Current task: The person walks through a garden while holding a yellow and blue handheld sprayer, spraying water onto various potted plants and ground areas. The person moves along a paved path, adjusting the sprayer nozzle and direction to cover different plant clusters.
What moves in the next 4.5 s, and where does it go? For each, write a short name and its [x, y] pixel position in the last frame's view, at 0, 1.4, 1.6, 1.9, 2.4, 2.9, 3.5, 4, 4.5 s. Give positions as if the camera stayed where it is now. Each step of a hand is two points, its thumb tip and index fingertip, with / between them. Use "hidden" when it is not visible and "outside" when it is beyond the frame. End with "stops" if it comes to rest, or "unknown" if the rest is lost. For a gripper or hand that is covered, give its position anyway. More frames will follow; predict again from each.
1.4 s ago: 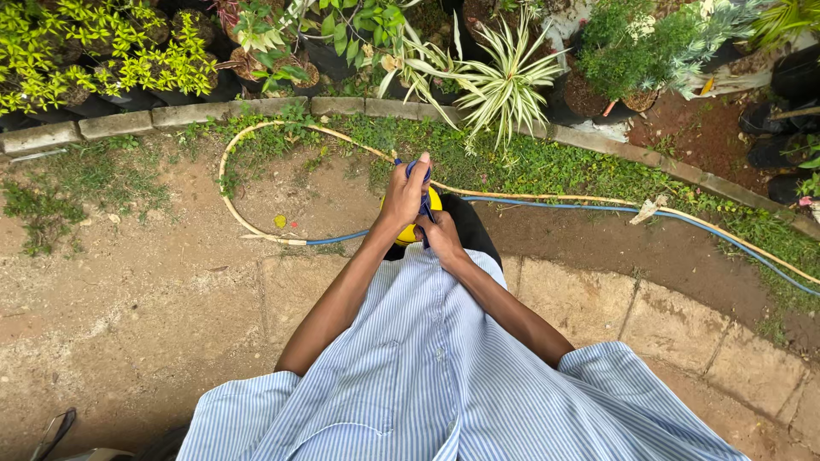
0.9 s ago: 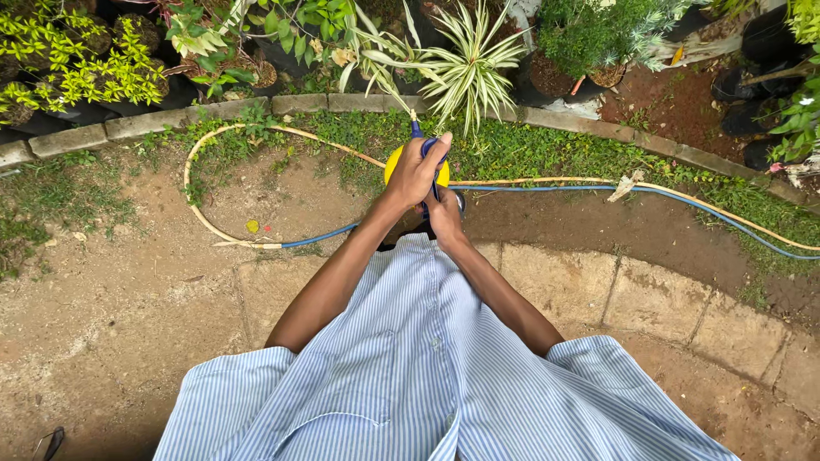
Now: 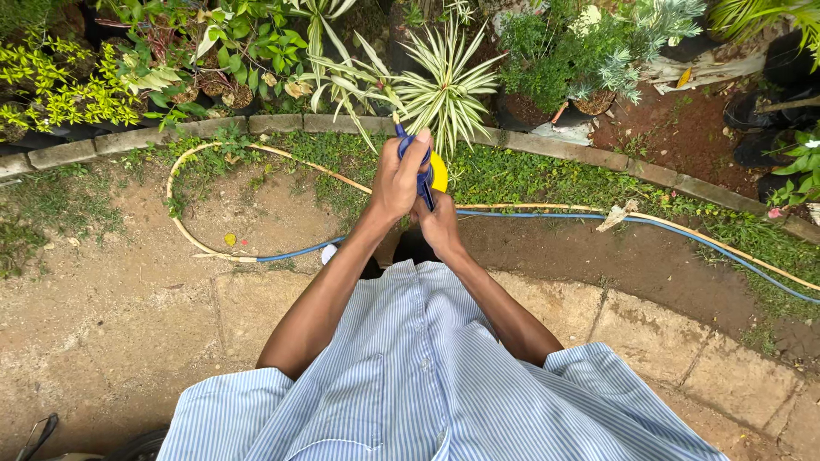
yellow and blue handheld sprayer: [422, 173] [506, 200] [536, 198] [530, 206] [432, 218] [374, 191] [304, 211] [333, 187] [458, 196]
left hand: [424, 137]/[420, 169] [544, 174]/[523, 198] [582, 183]/[552, 210] [568, 182]/[541, 207] [433, 171]/[429, 198] [344, 162]/[364, 184] [257, 186]/[284, 204] [302, 145]/[322, 169] [482, 157]/[478, 178]
right hand: [416, 198]/[413, 208] [491, 222]/[484, 233] [512, 219]/[504, 227] [507, 222]/[498, 230] [426, 233]/[424, 241] [379, 216]/[380, 221] [322, 228]/[331, 232] [335, 206]/[343, 215] [439, 210]/[438, 219]

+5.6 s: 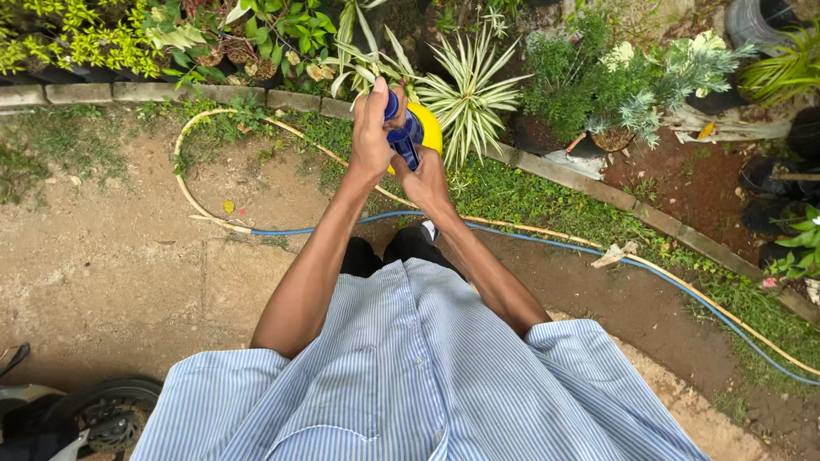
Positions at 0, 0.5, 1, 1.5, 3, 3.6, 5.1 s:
yellow and blue handheld sprayer: [407, 136] [353, 138] [372, 136] [483, 179] [335, 191] [424, 211] [563, 267]
left hand: [377, 79]/[393, 118] [302, 64]/[318, 105] [343, 75]/[362, 105] [512, 127]/[507, 152] [331, 146]/[343, 171] [436, 168]/[434, 195] [595, 249]/[585, 267]
right hand: [395, 158]/[398, 162] [338, 148]/[354, 164] [364, 156]/[371, 171] [471, 190]/[468, 203] [347, 200]/[350, 222] [435, 215]/[431, 234] [560, 273]/[547, 289]

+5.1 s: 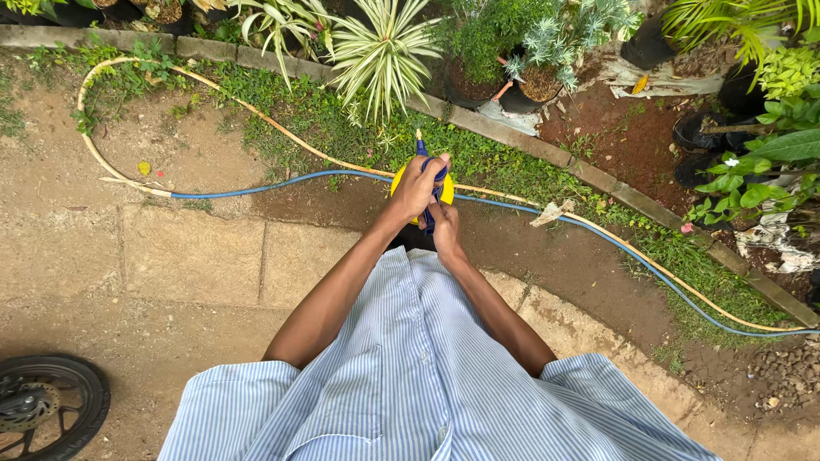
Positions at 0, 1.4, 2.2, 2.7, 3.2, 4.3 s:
yellow and blue handheld sprayer: [425, 188] [524, 293] [661, 235] [682, 222] [706, 185] [744, 116]
left hand: [443, 159]/[439, 182] [545, 263]/[537, 280] [694, 218]/[677, 237] [726, 210]/[702, 228] [768, 161]/[738, 180] [813, 73]/[785, 97]
right hand: [432, 200]/[422, 218] [518, 292]/[511, 303] [637, 249]/[626, 258] [657, 245]/[649, 250] [681, 205]/[668, 210] [722, 133]/[709, 138]

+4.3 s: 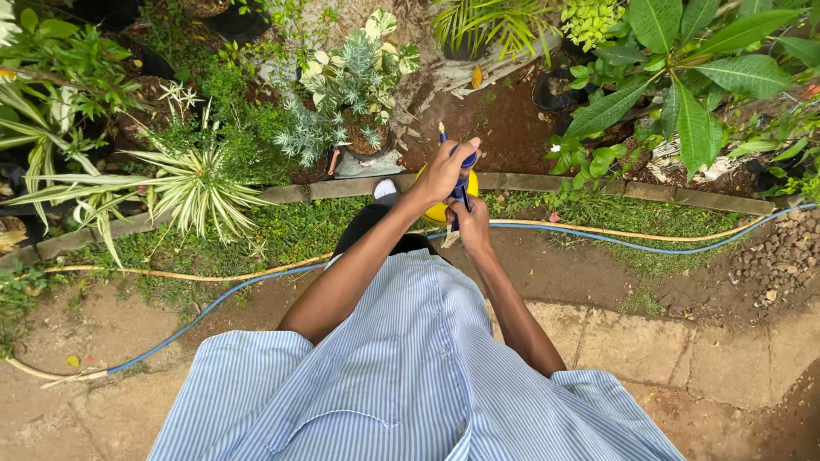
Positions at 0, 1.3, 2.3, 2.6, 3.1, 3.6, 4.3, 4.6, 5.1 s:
yellow and blue handheld sprayer: [454, 187] [514, 155] [637, 232] [638, 252] [696, 246] [659, 321] [741, 353] [760, 354] outside
left hand: [474, 141]/[471, 163] [570, 115]/[545, 146] [694, 208]/[665, 231] [698, 228]/[666, 249] [767, 258]/[725, 271] [726, 307]/[694, 324] [791, 351]/[774, 353] [808, 328]/[788, 345] outside
right hand: [453, 201]/[447, 207] [509, 184]/[506, 195] [617, 255]/[610, 259] [622, 269]/[614, 277] [668, 270]/[657, 267] [648, 329]/[642, 337] [720, 368]/[713, 371] [735, 356]/[724, 357] outside/[809, 327]

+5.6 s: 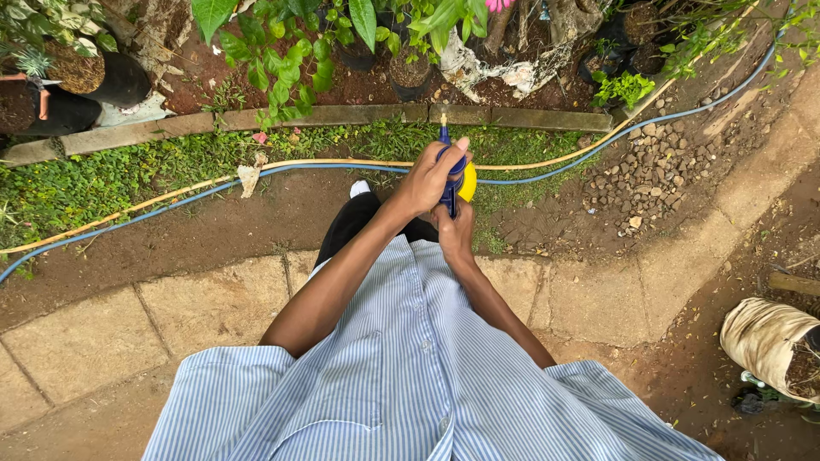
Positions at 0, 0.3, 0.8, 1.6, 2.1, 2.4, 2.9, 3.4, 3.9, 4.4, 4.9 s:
yellow and blue handheld sprayer: [450, 178] [424, 191] [385, 67] [425, 162] [559, 116] [573, 123] [528, 155] [573, 157] [610, 242] [690, 225] [737, 207]
left hand: [463, 143]/[459, 173] [437, 125]/[431, 162] [424, 63]/[409, 112] [428, 96]/[425, 136] [610, 105]/[588, 132] [614, 107]/[592, 137] [576, 115]/[566, 147] [629, 149]/[614, 169] [632, 203]/[626, 224] [745, 214]/[723, 232] [791, 159]/[773, 183]
right hand: [439, 209]/[435, 213] [421, 207]/[419, 216] [400, 138]/[406, 129] [426, 180]/[427, 191] [541, 168]/[540, 171] [557, 167]/[553, 170] [525, 190]/[524, 195] [567, 190]/[563, 191] [595, 247]/[595, 255] [665, 242]/[661, 248] [707, 215]/[705, 224]

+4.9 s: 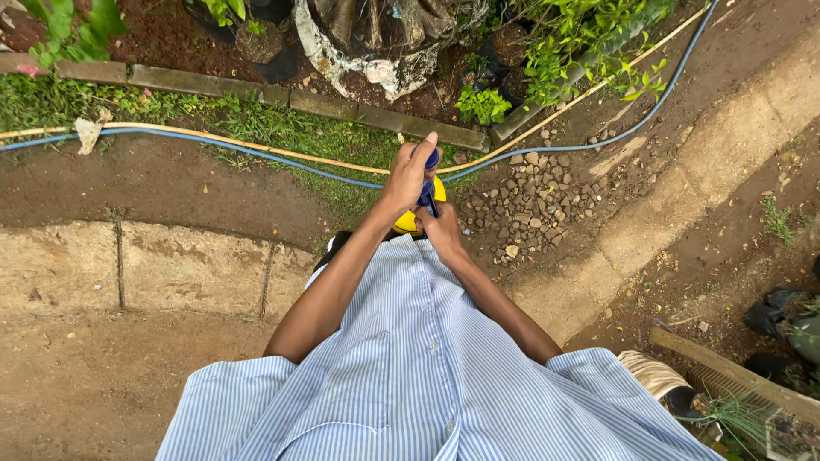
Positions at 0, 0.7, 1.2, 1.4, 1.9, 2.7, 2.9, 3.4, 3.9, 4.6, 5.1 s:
yellow and blue handheld sprayer: [422, 197] [525, 167] [548, 178] [577, 183] [589, 238] [647, 259] [652, 268] [735, 186] [788, 137] [812, 113] outside
left hand: [431, 138]/[434, 169] [539, 124]/[525, 155] [593, 155]/[574, 185] [632, 178]/[601, 202] [624, 210]/[614, 231] [701, 248]/[680, 264] [693, 232]/[678, 254] [816, 168]/[778, 198] outside outside outside
right hand: [416, 209]/[418, 221] [510, 193]/[508, 199] [536, 211]/[532, 216] [560, 216]/[556, 220] [576, 257]/[573, 263] [628, 277]/[624, 282] [632, 279]/[628, 285] [709, 214]/[702, 220] [753, 166]/[741, 171] [771, 149]/[762, 160] [780, 117]/[765, 128]

